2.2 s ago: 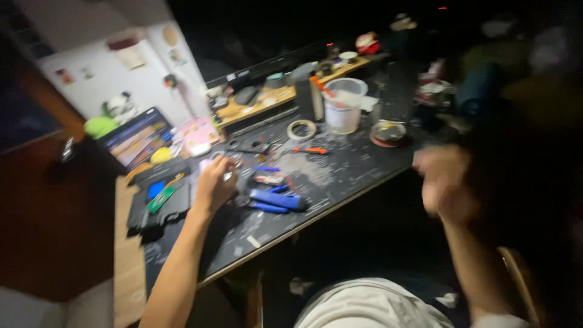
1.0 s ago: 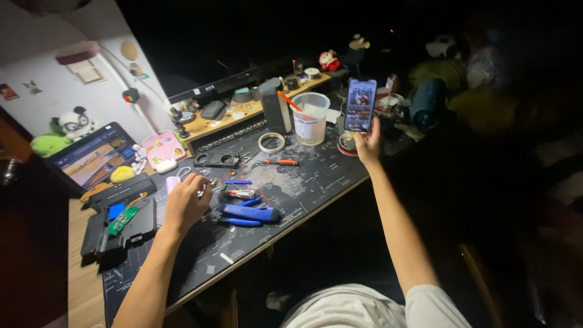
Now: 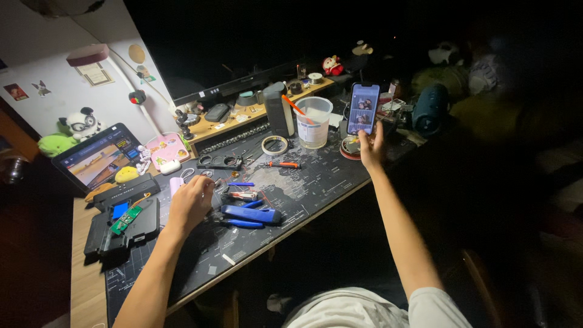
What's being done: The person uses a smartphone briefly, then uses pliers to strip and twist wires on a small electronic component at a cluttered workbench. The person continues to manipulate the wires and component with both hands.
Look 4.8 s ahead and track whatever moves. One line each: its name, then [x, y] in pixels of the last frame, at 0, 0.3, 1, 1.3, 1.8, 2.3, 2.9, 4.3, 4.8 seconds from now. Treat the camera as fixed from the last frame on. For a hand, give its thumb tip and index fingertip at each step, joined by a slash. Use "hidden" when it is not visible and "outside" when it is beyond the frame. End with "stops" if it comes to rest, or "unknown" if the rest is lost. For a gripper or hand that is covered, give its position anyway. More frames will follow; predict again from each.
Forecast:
right hand: [360, 128]/[372, 117] [361, 129]/[371, 118] [361, 128]/[374, 117] [367, 107]/[371, 104] [358, 116]/[369, 112] [358, 119]/[373, 112] [383, 91]/[389, 80] [364, 111]/[369, 105] [368, 108]/[369, 108]

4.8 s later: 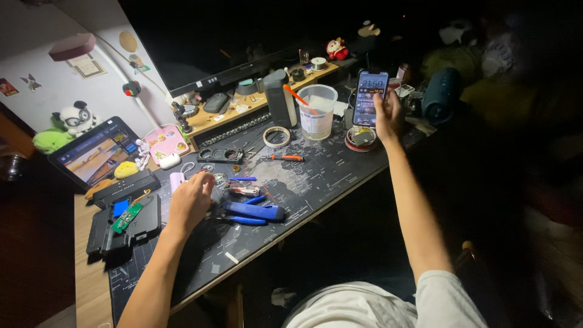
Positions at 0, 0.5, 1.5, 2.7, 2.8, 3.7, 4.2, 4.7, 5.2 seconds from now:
left hand: [212, 182]/[213, 180] [212, 180]/[208, 181] [184, 166]/[190, 171] [182, 164]/[185, 173] [188, 164]/[190, 172] [190, 166]/[191, 172] [189, 166]/[196, 174] [181, 165]/[193, 174] [178, 165]/[188, 172]
right hand: [370, 92]/[371, 92] [381, 100]/[377, 96] [356, 114]/[382, 99] [377, 115]/[383, 99] [377, 115]/[384, 99] [377, 112]/[381, 96] [377, 113]/[382, 97] [375, 111]/[379, 97] [376, 111]/[376, 100]

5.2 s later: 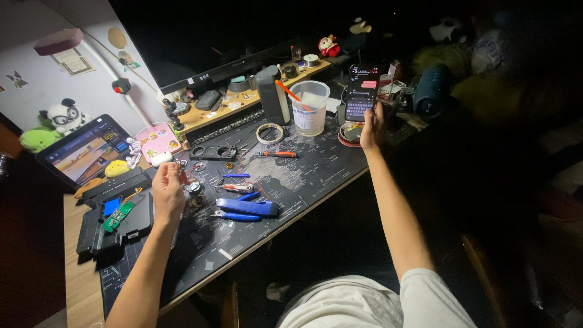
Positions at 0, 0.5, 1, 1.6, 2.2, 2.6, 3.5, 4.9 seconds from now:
small round component with wires: [179, 164] [177, 165] [177, 165] [177, 166] [175, 167] [174, 166] [174, 165] [166, 166]
left hand: [171, 163]/[182, 170] [166, 163]/[180, 169] [167, 165]/[180, 172] [168, 164]/[180, 172] [163, 164]/[179, 172] [162, 164]/[180, 175] [163, 162]/[179, 176] [151, 163]/[173, 173]

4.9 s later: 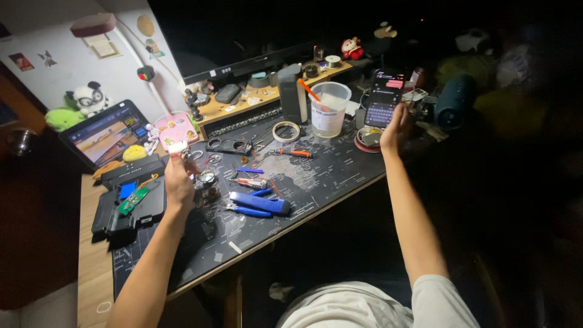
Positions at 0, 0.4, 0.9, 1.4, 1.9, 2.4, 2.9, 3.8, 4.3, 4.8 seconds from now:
blue-handled pliers: [249, 210] [249, 210] [249, 210] [249, 210] [249, 210] [249, 210] [249, 210] [249, 210] [249, 210] [246, 173]
small round component with wires: [185, 155] [183, 152] [180, 156] [188, 155] [187, 151] [192, 155] [195, 154] [196, 160] [197, 160] [199, 156]
blue and black wire stripper: [260, 202] [260, 202] [260, 202] [260, 202] [260, 202] [260, 202] [260, 202] [260, 202] [260, 202] [249, 180]
left hand: [171, 151]/[191, 162] [174, 150]/[184, 155] [182, 153]/[181, 150] [191, 156]/[191, 150] [192, 156]/[188, 150] [191, 154]/[192, 150] [193, 154]/[193, 149] [198, 160]/[199, 152] [198, 161]/[197, 152] [205, 160]/[196, 144]
right hand: [400, 106]/[399, 104] [397, 113]/[390, 105] [393, 120]/[390, 107] [386, 124]/[386, 103] [392, 123]/[397, 105] [385, 122]/[388, 109] [404, 123]/[407, 114] [247, 163]/[243, 160] [252, 200]/[245, 194] [246, 172]/[244, 165]

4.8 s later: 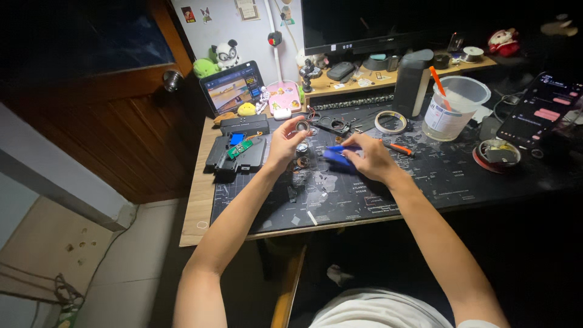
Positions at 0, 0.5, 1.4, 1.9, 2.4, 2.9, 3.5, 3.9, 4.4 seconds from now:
blue-handled pliers: [339, 155] [351, 135] [346, 141] [343, 145] [343, 144] [344, 144] [344, 144] stops
small round component with wires: [302, 127] [307, 126] [315, 134] [316, 135] [319, 137] [319, 139] [317, 135] stops
left hand: [307, 132]/[303, 115] [313, 133]/[309, 120] [325, 145]/[315, 125] [325, 147]/[314, 125] [326, 149]/[317, 127] [326, 151]/[321, 130] [325, 144]/[319, 125] [318, 139]/[317, 121] [321, 142]/[319, 121]
right hand: [341, 154]/[341, 146] [356, 135]/[357, 130] [343, 150]/[346, 128] [339, 153]/[352, 152] [334, 150]/[355, 154] [336, 150]/[356, 155] [335, 151]/[355, 157] [341, 146]/[357, 149] [338, 149]/[354, 150]

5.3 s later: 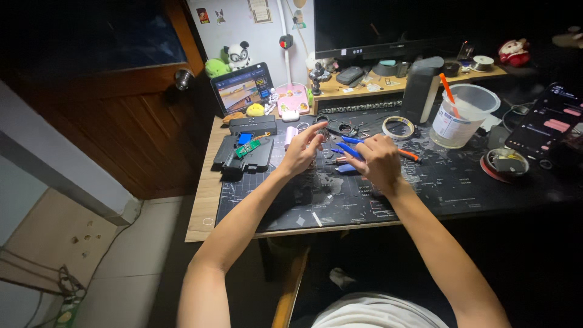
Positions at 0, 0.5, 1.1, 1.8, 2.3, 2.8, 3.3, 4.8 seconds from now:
blue-handled pliers: [349, 146] [350, 146] [353, 145] [353, 145] [345, 158] [339, 172] stops
small round component with wires: [322, 134] [321, 134] [319, 132] [318, 133] [309, 129] [310, 131] [324, 140] [337, 150]
left hand: [323, 136]/[328, 122] [317, 133]/[326, 122] [315, 130]/[322, 121] [312, 130]/[318, 122] [313, 127]/[316, 122] [317, 129]/[319, 124] [330, 140]/[333, 131] [334, 144]/[339, 140]
right hand: [344, 153]/[360, 154] [342, 152]/[360, 158] [344, 150]/[363, 155] [346, 151]/[359, 153] [340, 164]/[354, 167] [336, 177]/[342, 168] [339, 157]/[338, 147] [340, 157]/[344, 155]

